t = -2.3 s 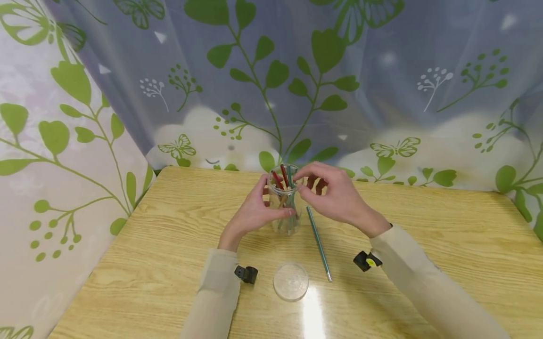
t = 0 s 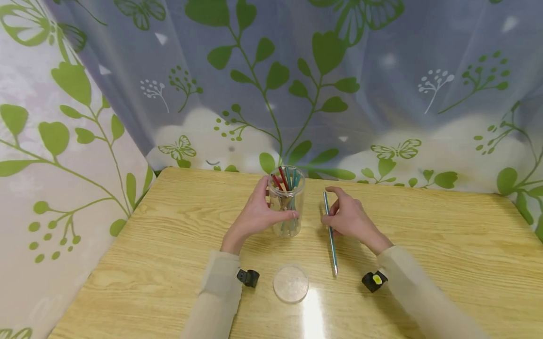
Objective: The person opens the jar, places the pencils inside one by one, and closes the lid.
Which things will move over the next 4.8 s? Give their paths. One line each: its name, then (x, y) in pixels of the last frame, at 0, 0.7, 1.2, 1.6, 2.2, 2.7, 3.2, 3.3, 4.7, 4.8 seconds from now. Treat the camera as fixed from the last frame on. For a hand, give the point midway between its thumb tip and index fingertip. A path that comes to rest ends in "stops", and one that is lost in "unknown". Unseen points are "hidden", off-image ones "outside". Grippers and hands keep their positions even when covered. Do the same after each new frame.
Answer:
teal pencil: (331, 234) (350, 191) (361, 162) (356, 146) (343, 142) (324, 148) (308, 171) (304, 177) (292, 202) (291, 203)
right hand: (322, 201) (355, 163) (378, 138) (379, 124) (363, 121) (336, 125) (321, 147) (317, 153) (298, 180) (297, 182)

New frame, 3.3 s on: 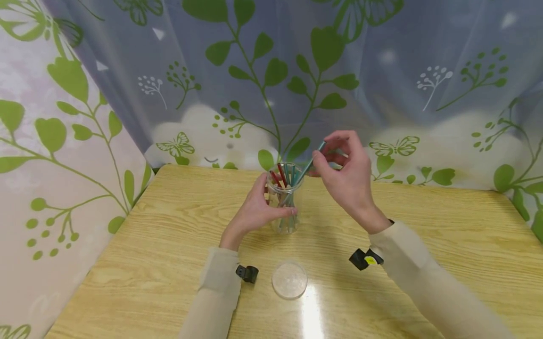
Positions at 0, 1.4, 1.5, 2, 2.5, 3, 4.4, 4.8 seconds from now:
teal pencil: (303, 174) (291, 199) (290, 200) (289, 202) (289, 202) hidden hidden hidden
right hand: (316, 150) (297, 177) (296, 179) (294, 185) (297, 180) (320, 191) (292, 276) (291, 279)

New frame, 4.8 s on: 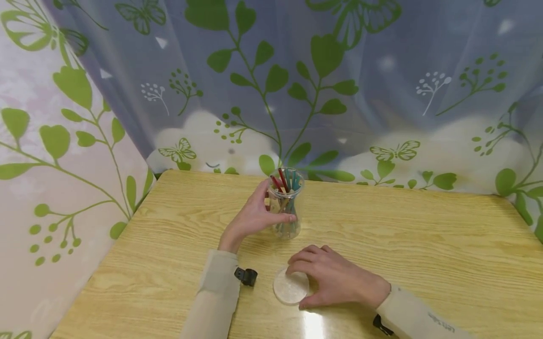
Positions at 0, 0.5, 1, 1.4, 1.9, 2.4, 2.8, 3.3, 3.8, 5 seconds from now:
round clear plastic jar lid: (291, 285) (302, 273) (325, 241) (335, 215) (332, 192) (315, 182) (300, 177) (288, 179) stops
right hand: (293, 284) (303, 271) (325, 242) (335, 219) (332, 201) (319, 190) (304, 185) (292, 186) stops

